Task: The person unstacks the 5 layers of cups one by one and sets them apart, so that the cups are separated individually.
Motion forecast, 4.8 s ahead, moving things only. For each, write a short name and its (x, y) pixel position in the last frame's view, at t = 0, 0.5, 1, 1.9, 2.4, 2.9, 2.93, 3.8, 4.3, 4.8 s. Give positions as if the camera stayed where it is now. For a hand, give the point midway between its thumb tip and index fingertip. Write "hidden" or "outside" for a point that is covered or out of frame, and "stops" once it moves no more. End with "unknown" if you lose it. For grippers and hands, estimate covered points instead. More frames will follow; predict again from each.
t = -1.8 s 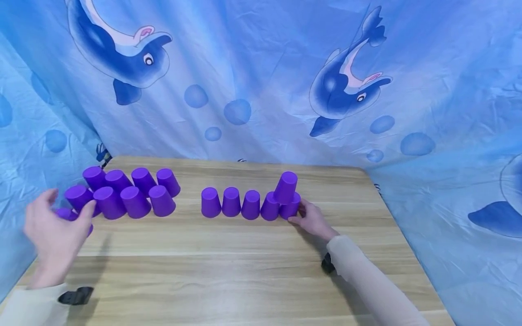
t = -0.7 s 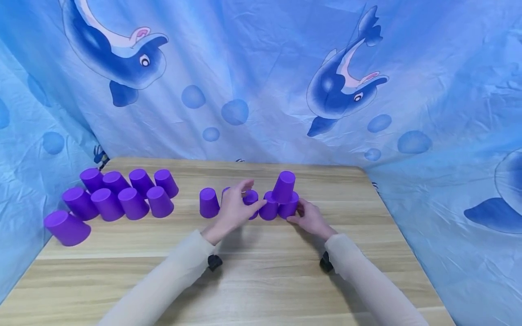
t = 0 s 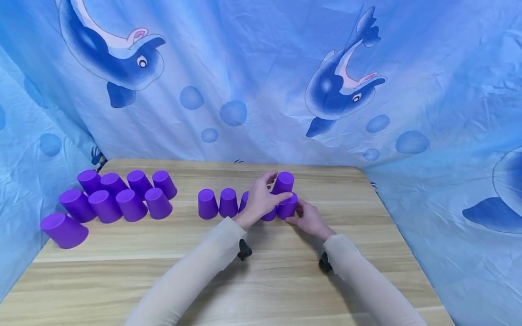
purple plastic cup: (283, 186) (283, 185) (266, 182) (220, 185) (191, 191) (159, 202) (158, 203) (114, 226) (103, 227) (99, 226)
left hand: (280, 182) (282, 181) (264, 178) (216, 182) (185, 186) (150, 196) (149, 197) (100, 219) (90, 222) (84, 222)

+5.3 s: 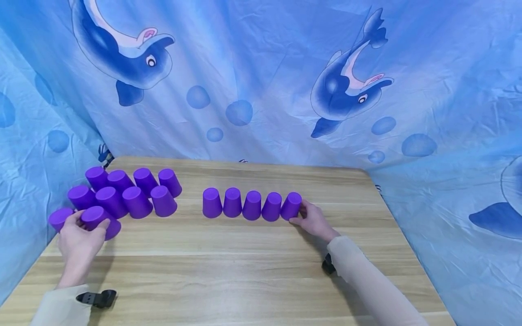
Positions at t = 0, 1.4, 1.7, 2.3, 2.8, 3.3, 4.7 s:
purple plastic cup: (212, 203) (212, 203) (212, 203) (212, 202) (204, 204) (193, 210) (137, 227)
left hand: (85, 218) (185, 197) (200, 197) (207, 199) (198, 200) (187, 204) (129, 222)

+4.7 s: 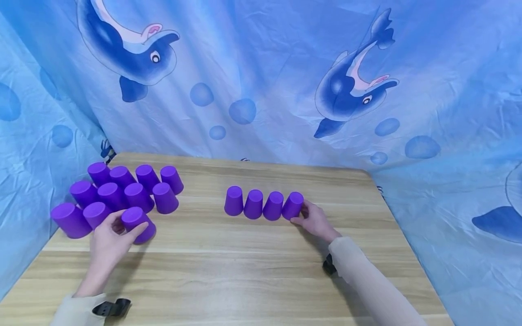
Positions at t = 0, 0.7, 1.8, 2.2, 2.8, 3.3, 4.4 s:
purple plastic cup: (139, 225) (125, 223) stops
purple plastic cup: (234, 201) (234, 201) (234, 201) (234, 201) (234, 201) (234, 201) (204, 210)
left hand: (130, 219) (115, 219) (113, 211) (137, 197) (203, 196) (228, 195) (197, 205)

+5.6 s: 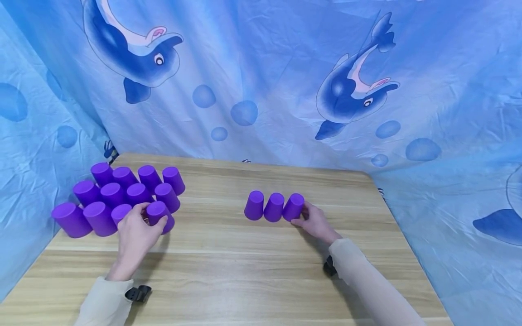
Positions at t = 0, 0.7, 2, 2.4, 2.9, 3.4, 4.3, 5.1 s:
purple plastic cup: (254, 205) (254, 205) (254, 205) (255, 204) (252, 204) (236, 195) (207, 184) (199, 181)
left hand: (150, 213) (149, 210) (245, 206) (252, 202) (249, 200) (232, 192) (200, 180) (192, 177)

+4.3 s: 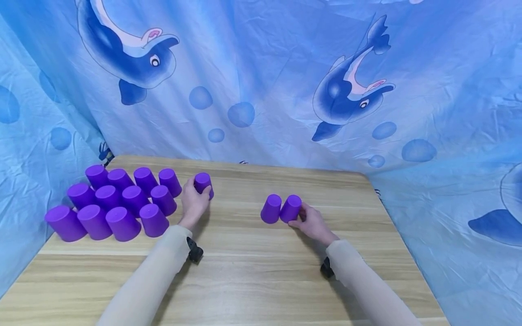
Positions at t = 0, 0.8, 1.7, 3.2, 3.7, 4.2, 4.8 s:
purple plastic cup: (271, 208) (271, 208) (271, 208) (262, 207) (231, 203) (210, 200) (193, 198)
left hand: (197, 182) (189, 179) (226, 184) (261, 206) (228, 201) (203, 198) (184, 197)

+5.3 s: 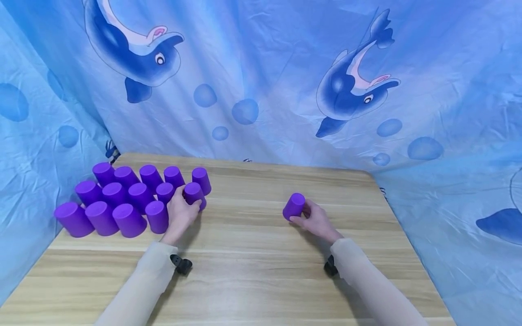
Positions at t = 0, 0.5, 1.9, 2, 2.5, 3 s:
purple plastic cup: (294, 207) (292, 207) (213, 221) (212, 220) (203, 220) (202, 220)
right hand: (289, 213) (288, 212) (207, 223) (206, 223) (196, 222) (196, 223)

